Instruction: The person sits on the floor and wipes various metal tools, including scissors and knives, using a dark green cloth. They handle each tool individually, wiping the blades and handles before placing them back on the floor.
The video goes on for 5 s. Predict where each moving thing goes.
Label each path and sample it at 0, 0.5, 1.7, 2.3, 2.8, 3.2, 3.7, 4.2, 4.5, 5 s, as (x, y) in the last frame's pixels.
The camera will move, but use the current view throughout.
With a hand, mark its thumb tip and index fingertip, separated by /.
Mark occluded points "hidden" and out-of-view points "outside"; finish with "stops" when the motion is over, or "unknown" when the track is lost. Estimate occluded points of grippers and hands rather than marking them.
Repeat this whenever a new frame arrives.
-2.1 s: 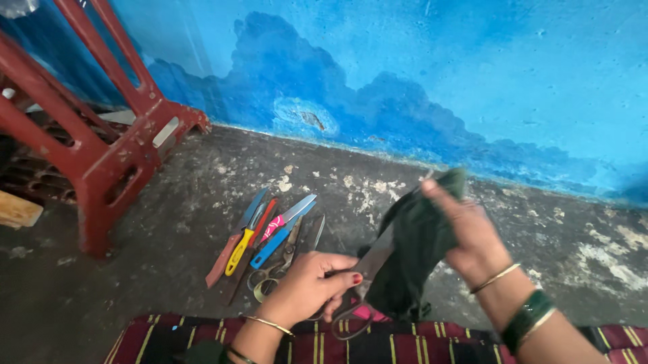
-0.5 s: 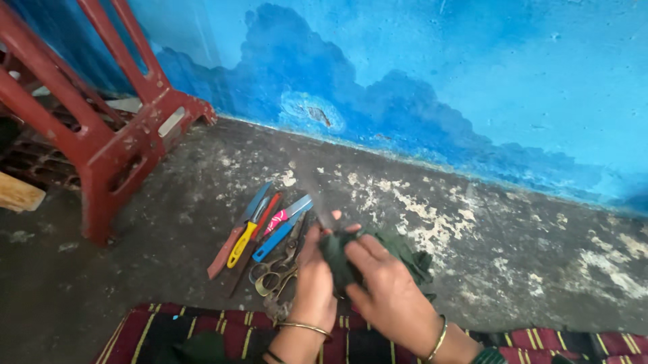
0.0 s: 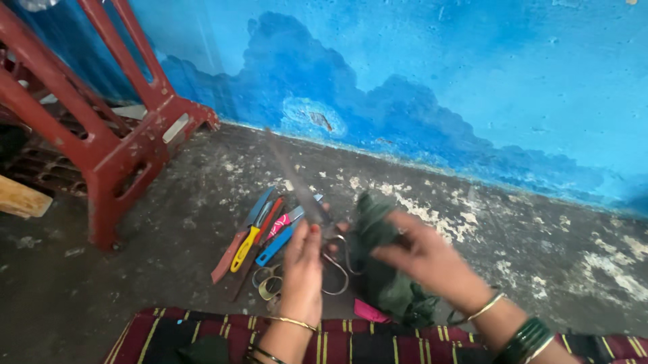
dark green cloth: (385, 263) (366, 269) (398, 253) (426, 236) (399, 255) (374, 248) (424, 236) (415, 234) (378, 248) (393, 258)
large dark steel scissors: (316, 217) (326, 212) (330, 243) (360, 262) (383, 305) (330, 243) (327, 247) (353, 267) (335, 252) (337, 249)
left hand: (314, 224)/(325, 208) (342, 243)/(346, 222) (334, 245)/(333, 238) (365, 270)/(367, 265) (387, 302)/(371, 297) (351, 257)/(350, 261) (334, 256)/(337, 239) (357, 282)/(362, 269) (350, 262)/(351, 262) (338, 255)/(340, 242)
right hand: (378, 256)/(367, 220) (377, 280)/(370, 258) (405, 235)/(411, 207) (438, 210)/(443, 192) (400, 228)/(404, 203) (377, 250)/(371, 223) (444, 199)/(451, 180) (427, 205)/(434, 184) (392, 245)/(390, 217) (398, 228)/(395, 213)

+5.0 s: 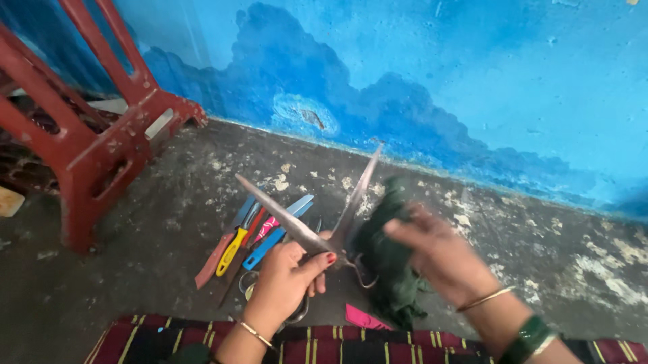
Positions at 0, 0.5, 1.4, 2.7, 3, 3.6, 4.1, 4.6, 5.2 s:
dark green cloth: (390, 258) (447, 223) (470, 207) (418, 249) (397, 275) (457, 210) (523, 197) (508, 207) (499, 210)
large dark steel scissors: (332, 249) (317, 259) (330, 269) (326, 241) (325, 228) (341, 241) (358, 252) (369, 249) (369, 249)
brass-handled scissors: (318, 226) (318, 226) (318, 226) (318, 226) (318, 226) (318, 226) (318, 226) (318, 226) (315, 253)
left hand: (332, 255)/(335, 241) (320, 269)/(324, 257) (332, 263)/(318, 272) (324, 230)/(324, 227) (336, 234)/(334, 214) (341, 257)/(341, 239) (349, 283)/(351, 247) (343, 266)/(336, 229) (311, 276)/(299, 251)
right hand: (395, 228)/(392, 212) (482, 170)/(481, 161) (495, 173)/(499, 163) (408, 222)/(409, 201) (376, 248)/(370, 237) (494, 181)/(492, 164) (562, 172)/(589, 158) (553, 178)/(574, 164) (540, 177)/(560, 161)

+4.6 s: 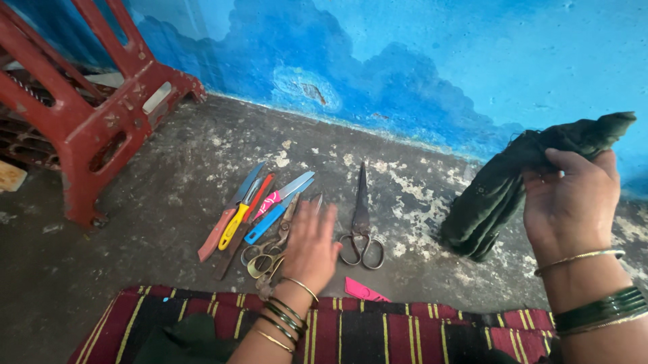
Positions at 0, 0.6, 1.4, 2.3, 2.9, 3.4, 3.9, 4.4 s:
dark green cloth: (506, 182) (497, 184) (491, 184) (454, 197) (402, 216) stops
brass-handled scissors: (275, 268) (308, 226) (338, 226) (342, 218) stops
small metal scissors: (281, 230) (281, 230) (281, 230) (289, 216) (292, 224) (300, 223) (318, 220) (321, 213)
left hand: (338, 244)/(331, 207) (306, 253)/(294, 228) (338, 260)/(343, 230) (287, 239)/(288, 224) (303, 249)/(285, 225) (289, 246)/(284, 230) (308, 244)/(318, 214) (281, 242)/(277, 224)
right hand: (553, 151)/(576, 136) (541, 150)/(561, 133) (530, 150)/(546, 132) (473, 163)/(476, 139) (412, 214)/(404, 190) stops

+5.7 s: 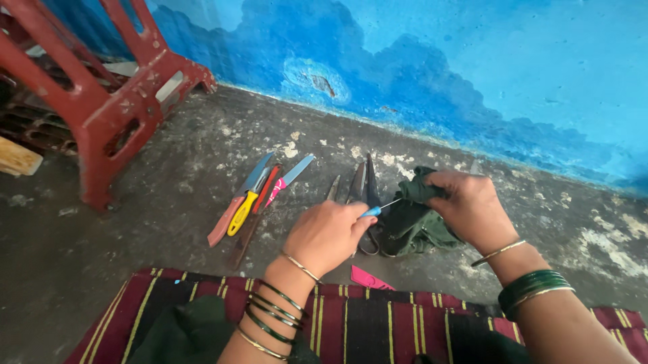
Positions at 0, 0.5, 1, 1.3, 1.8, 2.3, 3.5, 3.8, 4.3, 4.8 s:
dark green cloth: (413, 214) (395, 215) (396, 230) (402, 230) (370, 244) (405, 216) (415, 210) (378, 232) (405, 219) (414, 214)
blue-handled knife: (379, 209) (357, 208) (373, 221) (380, 227) (336, 231) (343, 192) (364, 202) (358, 200) (344, 194) (353, 194)
left hand: (374, 218)/(361, 221) (349, 219)/(339, 219) (365, 223)/(353, 216) (366, 237)/(359, 215) (343, 230)/(326, 209) (348, 214)/(333, 190) (353, 217)/(354, 196) (351, 218)/(354, 198) (339, 212)/(340, 192) (345, 213)/(346, 193)
right hand: (430, 200)/(427, 182) (403, 216)/(405, 191) (395, 224)/(395, 196) (409, 208)/(411, 187) (365, 230)/(361, 206) (414, 184)/(411, 163) (451, 149)/(452, 141) (369, 195)/(367, 193) (423, 158)/(420, 158) (441, 153)/(438, 148)

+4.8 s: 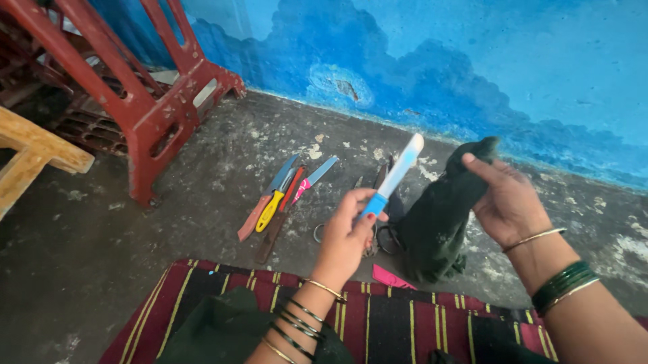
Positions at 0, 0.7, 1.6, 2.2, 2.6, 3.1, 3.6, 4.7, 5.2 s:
dark green cloth: (442, 217) (407, 247) (450, 216) (441, 222) (421, 238) (477, 200) (467, 204) (441, 219) (432, 230)
blue-handled knife: (383, 195) (388, 201) (400, 206) (398, 205) (400, 204) (324, 198) (318, 208) (323, 211) (323, 211)
red hacksaw-blade knife: (281, 210) (281, 210) (281, 210) (281, 210) (281, 210) (281, 210) (281, 210) (386, 187) (410, 207)
left hand: (373, 215)/(375, 195) (378, 219)/(383, 201) (386, 223)/(390, 207) (385, 223)/(388, 207) (390, 225)/(394, 210) (322, 206)/(319, 189) (314, 234)/(316, 224) (364, 215)/(355, 204) (383, 222)/(379, 214)
right hand: (471, 157)/(468, 152) (403, 199)/(400, 196) (479, 157)/(478, 156) (468, 160)/(468, 159) (420, 188)/(423, 187) (529, 144)/(530, 140) (498, 151)/(497, 143) (437, 182)/(444, 174) (459, 200)/(450, 184)

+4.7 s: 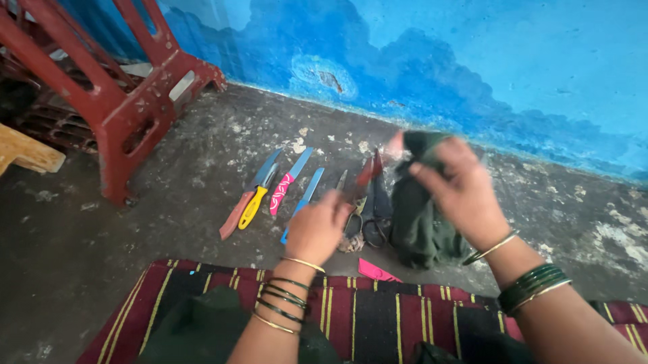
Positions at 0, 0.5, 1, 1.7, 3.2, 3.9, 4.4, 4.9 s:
dark green cloth: (420, 207) (413, 219) (393, 230) (418, 221) (451, 201) (426, 208) (408, 224) (385, 239)
red hacksaw-blade knife: (367, 177) (388, 197) (365, 209) (384, 197) (403, 184) (371, 145) (408, 167) (404, 165)
left hand: (346, 206)/(336, 196) (363, 212)/(359, 204) (362, 215)/(360, 202) (362, 212)/(361, 200) (364, 216)/(372, 221) (352, 197)/(361, 201) (368, 212)/(377, 213) (359, 209)/(368, 209)
right hand: (416, 171)/(423, 162) (439, 189)/(430, 173) (410, 208)/(399, 193) (435, 189)/(427, 169) (491, 141)/(493, 137) (458, 145)/(458, 146) (430, 159)/(437, 156) (378, 192)/(376, 189)

